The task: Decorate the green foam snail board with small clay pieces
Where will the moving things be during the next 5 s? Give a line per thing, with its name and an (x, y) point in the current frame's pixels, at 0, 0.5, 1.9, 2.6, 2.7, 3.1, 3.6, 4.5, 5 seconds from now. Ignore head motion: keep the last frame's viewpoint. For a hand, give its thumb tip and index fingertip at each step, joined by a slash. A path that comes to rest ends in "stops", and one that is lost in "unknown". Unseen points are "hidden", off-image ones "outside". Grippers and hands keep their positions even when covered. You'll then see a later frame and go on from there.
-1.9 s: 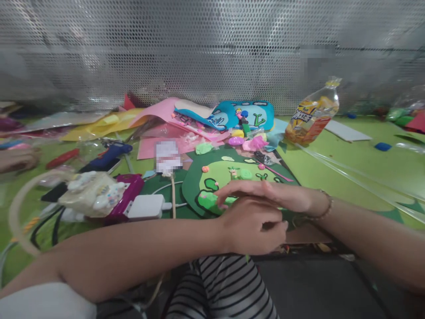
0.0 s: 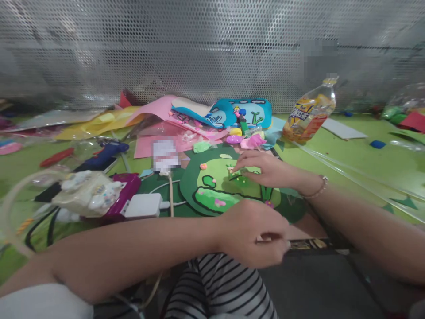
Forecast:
tiny light green clay piece: (232, 172) (231, 175) (240, 155) (241, 164) (241, 164) (242, 163) (245, 163) (249, 154) (244, 161)
left hand: (284, 245)/(271, 246) (298, 274)/(267, 262) (249, 168)/(252, 185) (240, 167)/(243, 176) (240, 167)/(243, 176) (242, 169)/(243, 176) (243, 165)/(244, 176) (233, 163)/(243, 178) (235, 162)/(244, 177)
right hand: (244, 173)/(233, 174) (236, 181)/(234, 181) (240, 156)/(237, 154) (241, 166)/(240, 163) (241, 164)/(240, 163) (241, 162)/(255, 176) (243, 164)/(252, 174) (246, 153)/(260, 177) (243, 164)/(240, 162)

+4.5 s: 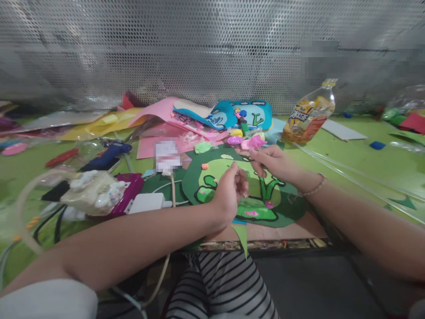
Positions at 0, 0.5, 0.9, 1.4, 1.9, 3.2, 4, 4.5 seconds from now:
tiny light green clay piece: (250, 154) (245, 161) (251, 153) (248, 162) (245, 162) (245, 167) stops
left hand: (234, 163)/(244, 178) (236, 162)/(245, 177) (237, 163)/(246, 178) (237, 164)/(246, 178) (244, 174)/(246, 178) stops
right hand: (247, 153)/(260, 177) (244, 164)/(241, 162) (248, 151)/(256, 175) (246, 164)/(252, 175) (242, 165)/(255, 181) (243, 168)/(250, 179) stops

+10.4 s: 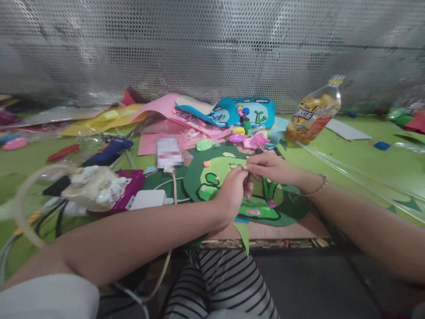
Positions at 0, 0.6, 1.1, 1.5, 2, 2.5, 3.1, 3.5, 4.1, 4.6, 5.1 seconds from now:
left hand: (247, 172)/(250, 178) (247, 172)/(249, 178) (247, 172)/(250, 179) (248, 172)/(250, 178) (248, 171)/(249, 179) (246, 170)/(250, 177) (232, 161)/(249, 177) (244, 168)/(247, 176) stops

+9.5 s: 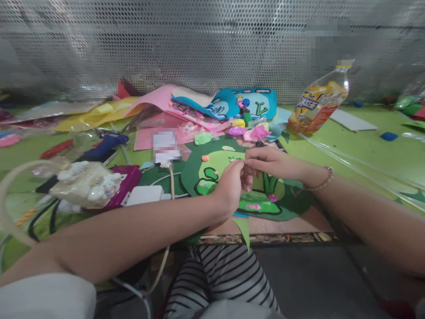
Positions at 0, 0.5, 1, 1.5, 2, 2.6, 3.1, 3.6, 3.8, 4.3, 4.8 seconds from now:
left hand: (242, 164)/(249, 171) (242, 163)/(248, 171) (242, 163)/(249, 171) (241, 163)/(248, 171) (242, 159)/(249, 171) (242, 160)/(248, 169) (244, 162)/(248, 171) (243, 160)/(249, 171) (254, 166)/(258, 179) (255, 164)/(261, 181) (258, 167)/(263, 184)
right hand: (244, 163)/(253, 172) (244, 162)/(253, 172) (243, 163)/(251, 173) (244, 163)/(252, 172) (244, 159)/(257, 171) (243, 156)/(260, 172) (243, 159)/(255, 171) (243, 153)/(248, 151) (244, 152)/(249, 151) (243, 150)/(248, 155) (247, 138)/(250, 155)

